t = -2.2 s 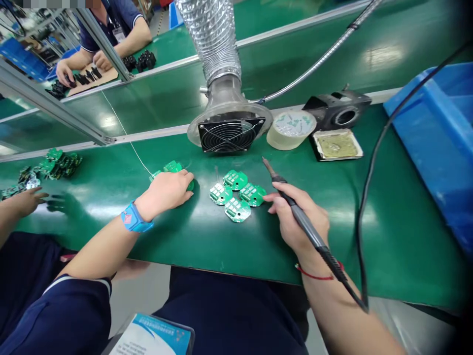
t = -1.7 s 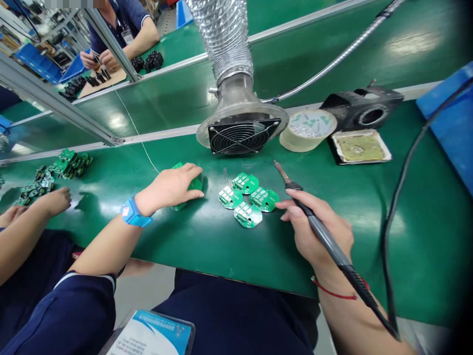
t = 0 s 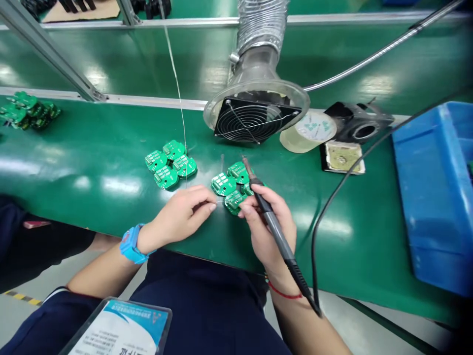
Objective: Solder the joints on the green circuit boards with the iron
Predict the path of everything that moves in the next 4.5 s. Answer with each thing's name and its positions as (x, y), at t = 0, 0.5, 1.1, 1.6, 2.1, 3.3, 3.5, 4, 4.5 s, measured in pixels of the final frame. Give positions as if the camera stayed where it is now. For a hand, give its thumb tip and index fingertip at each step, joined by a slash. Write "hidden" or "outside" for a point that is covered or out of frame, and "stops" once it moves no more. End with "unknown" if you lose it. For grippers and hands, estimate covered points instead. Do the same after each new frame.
soldering iron: (272, 223) (282, 224) (307, 232) (303, 231) (301, 230) (304, 232) (303, 231) (329, 209) (330, 206)
solder wire: (182, 116) (148, 146) (149, 143) (154, 148) (157, 150) (171, 146) (173, 145) (188, 134) (196, 124)
left hand: (213, 205)/(216, 212) (202, 199)/(203, 204) (184, 189)/(188, 195) (187, 190)/(194, 195) (189, 190)/(195, 196) (203, 186)/(207, 191) (205, 187)/(208, 193) (217, 177)/(225, 184) (219, 175)/(223, 179)
right hand: (243, 205)/(249, 187) (251, 205)/(255, 186) (271, 216)/(265, 209) (265, 213)/(262, 207) (265, 213)/(261, 207) (268, 215)/(263, 206) (264, 213)/(260, 205) (295, 193)/(294, 185) (292, 192)/(287, 189)

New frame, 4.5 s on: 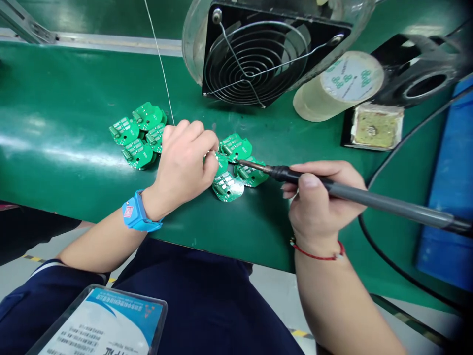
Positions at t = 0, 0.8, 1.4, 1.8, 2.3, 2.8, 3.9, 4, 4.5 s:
soldering iron: (347, 193) (335, 193) (336, 193) (341, 194) (369, 206) (339, 220) (333, 218) stops
solder wire: (162, 67) (165, 84) (172, 83) (176, 80) (130, 107) (156, 109) (164, 117) stops
left hand: (205, 151)/(209, 156) (212, 152)/(213, 159) (218, 152)/(220, 157) (222, 153)/(221, 159) (200, 176)/(203, 179) (203, 194)/(207, 199) (213, 194)/(223, 189) (213, 195)/(224, 189) (214, 195)/(227, 189)
right hand: (297, 173)/(290, 169) (293, 177)/(288, 169) (294, 176)/(288, 167) (298, 177)/(293, 165) (331, 185)/(314, 181) (300, 205)/(286, 202) (296, 203)/(283, 202) stops

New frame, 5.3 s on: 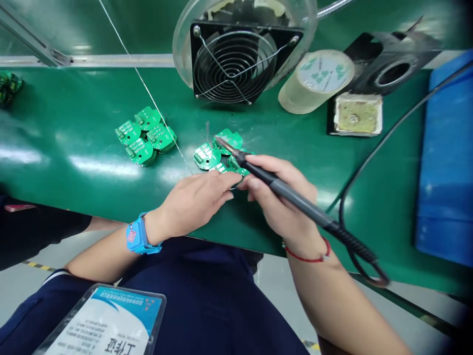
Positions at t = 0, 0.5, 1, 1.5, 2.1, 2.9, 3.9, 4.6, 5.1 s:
soldering iron: (288, 193) (305, 192) (324, 202) (313, 202) (320, 207) (313, 214) (340, 209) stops
solder wire: (153, 101) (130, 92) (144, 109) (144, 117) (146, 113) (141, 115) (169, 107) (178, 106) (180, 105)
left hand: (232, 192)/(242, 181) (206, 182)/(202, 185) (189, 189)/(198, 190) (191, 188)/(199, 187) (191, 184)/(200, 185) (187, 183)/(195, 184) (217, 176)/(223, 176) (229, 174)/(229, 177) (232, 173)/(230, 176)
right hand: (246, 181)/(244, 158) (262, 175)/(271, 148) (295, 193)/(286, 186) (278, 192)/(269, 187) (292, 197)/(282, 189) (277, 205)/(267, 196) (313, 194)/(307, 186) (313, 192)/(304, 184) (313, 190)/(304, 180)

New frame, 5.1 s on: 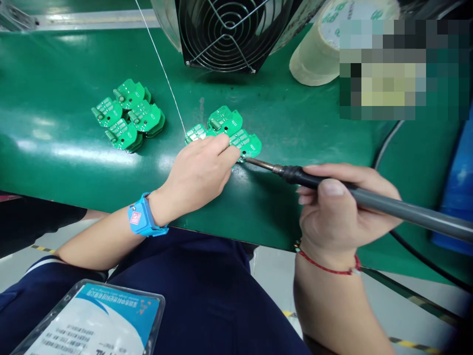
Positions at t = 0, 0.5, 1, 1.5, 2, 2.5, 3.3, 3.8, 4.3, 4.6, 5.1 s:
soldering iron: (355, 197) (359, 198) (365, 165) (369, 137) (394, 132) (399, 136) (328, 153) (297, 163) (284, 162) stops
solder wire: (166, 75) (161, 74) (162, 22) outside outside outside (44, 30) (61, 81) (79, 95) (90, 95) (109, 92)
green four-board circuit panel: (222, 141) (222, 141) (222, 141) (224, 142) (125, 112) stops
left hand: (228, 158)/(227, 163) (228, 154)/(226, 161) (195, 100)/(207, 55) (204, 130)/(202, 132) (97, 93)/(98, 95) (182, 97)/(186, 98) (175, 161)/(179, 168) (165, 156)/(170, 164) (169, 157)/(173, 165) (175, 157)/(179, 164) (182, 153)/(184, 161)

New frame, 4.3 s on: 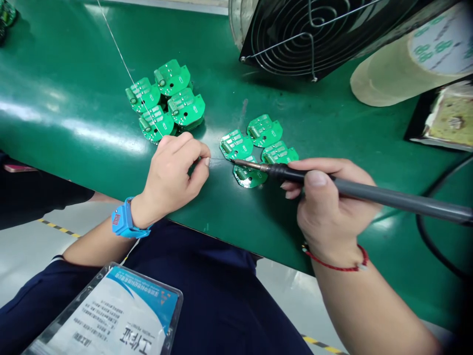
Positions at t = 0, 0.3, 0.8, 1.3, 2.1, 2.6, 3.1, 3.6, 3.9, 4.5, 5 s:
soldering iron: (347, 188) (346, 188) (345, 188) (345, 188) (351, 191) (412, 187) (409, 181) (404, 182) (407, 181) (402, 180) (430, 192)
solder wire: (130, 75) (140, 76) (158, 76) (158, 74) (168, 67) (195, 40) (190, 34) (206, 43) (195, 39) (206, 49) (182, 55)
left hand: (202, 157)/(207, 167) (209, 158)/(210, 166) (217, 154)/(215, 163) (218, 153)/(217, 161) (221, 151)/(219, 161) (243, 138)/(239, 149) (253, 131)/(247, 142) (259, 135)/(251, 147) (256, 130)/(249, 143) (259, 133)/(253, 149) (263, 145)/(261, 152)
right hand: (306, 169)/(290, 164) (305, 169)/(291, 164) (306, 168)/(289, 164) (306, 168)/(291, 162) (307, 170)/(293, 162) (380, 157)/(343, 156) (358, 153)/(328, 153) (352, 153)/(327, 153) (362, 154)/(333, 150) (354, 153)/(328, 149) (350, 156)/(344, 138)

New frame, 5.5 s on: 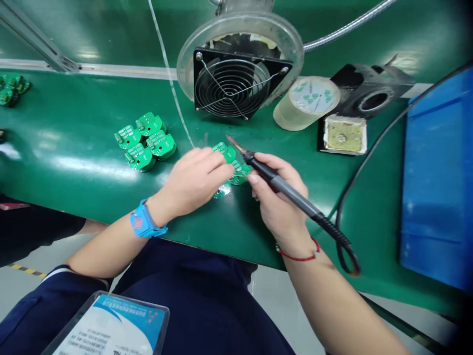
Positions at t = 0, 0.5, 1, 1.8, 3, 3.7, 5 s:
soldering iron: (288, 191) (317, 214) (303, 220) (290, 218) (290, 218) (310, 214) (318, 210)
solder wire: (174, 91) (126, 117) (133, 130) (140, 138) (151, 135) (154, 131) (180, 121)
left hand: (228, 173)/(225, 177) (188, 204)/(196, 204) (183, 192)/(187, 196) (188, 192)/(192, 197) (200, 193)/(201, 197) (204, 188)/(210, 192) (229, 176)/(225, 183)
right hand: (248, 175)/(253, 156) (275, 197)/(274, 178) (270, 210)/(261, 203) (267, 209)/(261, 200) (267, 209)/(260, 199) (299, 204)/(291, 195) (295, 195)/(286, 188)

